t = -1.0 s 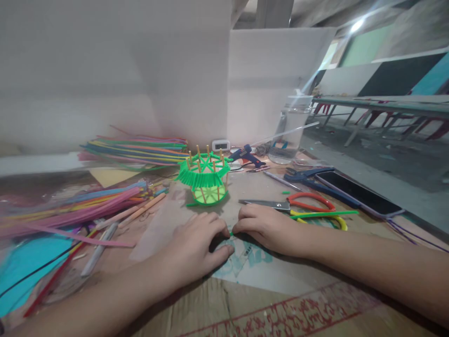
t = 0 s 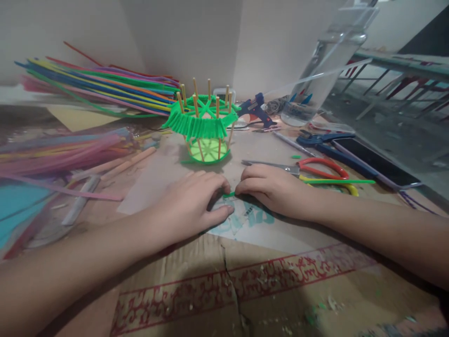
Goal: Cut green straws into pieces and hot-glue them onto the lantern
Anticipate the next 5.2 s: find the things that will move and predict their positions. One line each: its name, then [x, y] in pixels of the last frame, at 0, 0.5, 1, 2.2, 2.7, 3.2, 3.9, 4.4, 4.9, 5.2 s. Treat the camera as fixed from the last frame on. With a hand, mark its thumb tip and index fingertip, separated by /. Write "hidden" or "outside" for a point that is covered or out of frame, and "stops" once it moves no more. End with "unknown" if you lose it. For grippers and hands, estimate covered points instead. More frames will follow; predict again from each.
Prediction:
long green fuzzy straw: [307, 182] [308, 181] [310, 181] [309, 181] [313, 179] [315, 180] [312, 180] [297, 183] [295, 184] [309, 170]
right hand: [242, 189]/[236, 195] [243, 189]/[235, 195] [242, 189]/[236, 196] [241, 189]/[236, 195] [242, 190]/[236, 195] [241, 191]/[235, 197] [243, 192]/[237, 196] [253, 188]/[243, 191] [256, 186]/[242, 190] [254, 186]/[246, 192]

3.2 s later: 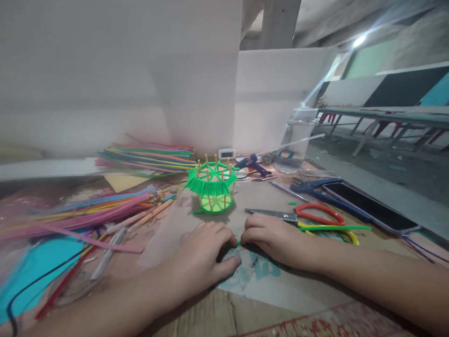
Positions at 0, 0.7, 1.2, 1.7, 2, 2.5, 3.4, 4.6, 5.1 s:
long green fuzzy straw: [309, 227] [305, 228] [293, 231] [292, 232] [300, 219] [298, 218] [298, 220] [305, 227] [297, 228]
right hand: [246, 239]/[241, 246] [248, 241]/[243, 245] [257, 237]/[248, 240] [259, 234]/[247, 238] [257, 235]/[251, 241] [257, 239]/[250, 243] [256, 238]/[250, 243] [252, 239]/[248, 238] [254, 241]/[250, 239]

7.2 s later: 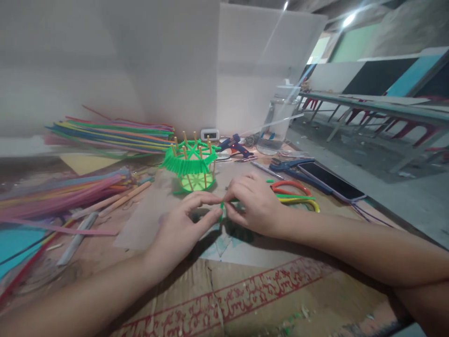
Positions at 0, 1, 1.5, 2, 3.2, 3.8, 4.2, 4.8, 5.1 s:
long green fuzzy straw: [279, 196] [258, 175] [290, 206] [294, 200] [230, 190] stops
red and yellow handled scissors: [275, 188] [261, 190] [251, 191] hidden [261, 196] [251, 198] stops
blue hot glue gun: [233, 144] [233, 144] [233, 144] [233, 144] [233, 144] [233, 144] [232, 141] [225, 138] [214, 134]
left hand: [221, 211]/[223, 205] [174, 162]/[176, 166] [189, 177]/[190, 187] [204, 189]/[201, 203] [200, 193]/[201, 199] [201, 195]/[202, 198] [195, 190]/[195, 193] [200, 192]/[199, 197] [199, 193]/[198, 197]

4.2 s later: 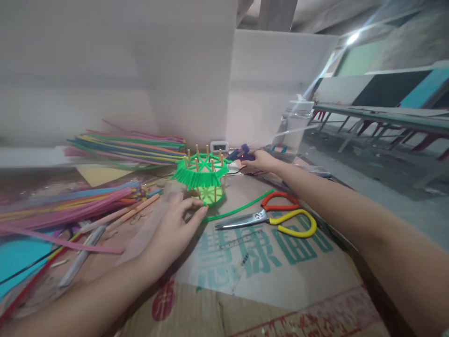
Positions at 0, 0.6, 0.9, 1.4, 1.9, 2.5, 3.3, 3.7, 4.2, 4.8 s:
blue hot glue gun: [242, 154] [236, 151] [225, 146] [259, 140] [264, 174] [258, 178] [259, 178] [259, 178] [260, 181] [260, 182]
right hand: [243, 164]/[244, 161] [232, 166]/[232, 166] [223, 157]/[225, 157] [251, 154]/[248, 154] [254, 182]/[261, 191] [247, 186]/[242, 174] [246, 187]/[237, 172] [247, 190]/[242, 172] [248, 192]/[238, 173] [251, 195]/[242, 178]

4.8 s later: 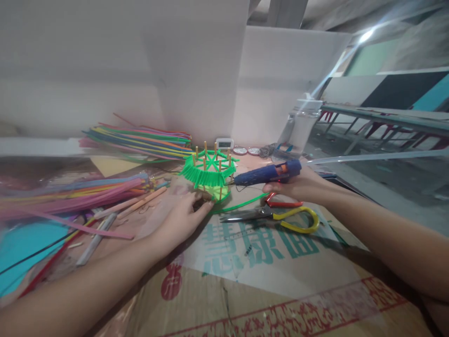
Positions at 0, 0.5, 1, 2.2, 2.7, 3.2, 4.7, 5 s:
blue hot glue gun: [269, 173] [269, 169] [268, 169] [281, 153] [244, 143] [242, 151] stops
short green fuzzy straw piece: hidden hidden hidden hidden hidden [217, 204] [233, 178] [234, 179]
left hand: [213, 201]/[214, 204] [214, 202]/[215, 204] [214, 202]/[215, 204] [214, 202]/[214, 204] [211, 201]/[210, 204] [213, 206]/[217, 206] [206, 194]/[204, 190] [208, 196]/[208, 198]
right hand: [256, 189]/[248, 173] [253, 183]/[248, 164] [253, 182]/[248, 164] [267, 166]/[267, 180] [241, 152]/[244, 152] [246, 163]/[248, 158] [236, 181]/[242, 196] [237, 183]/[242, 196]

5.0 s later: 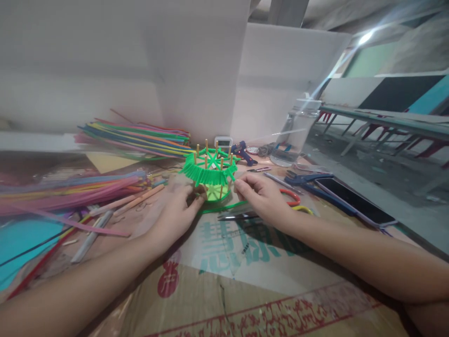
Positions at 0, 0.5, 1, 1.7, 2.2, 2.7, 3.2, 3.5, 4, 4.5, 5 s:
right hand: [235, 181]/[240, 195] [234, 183]/[241, 198] [231, 183]/[240, 199] [232, 192]/[227, 171] [231, 189]/[227, 172] [228, 189]/[226, 172] [232, 195]/[234, 187] [234, 190]/[233, 187] [234, 191]/[232, 189] [233, 192]/[232, 186] [231, 191]/[228, 172]

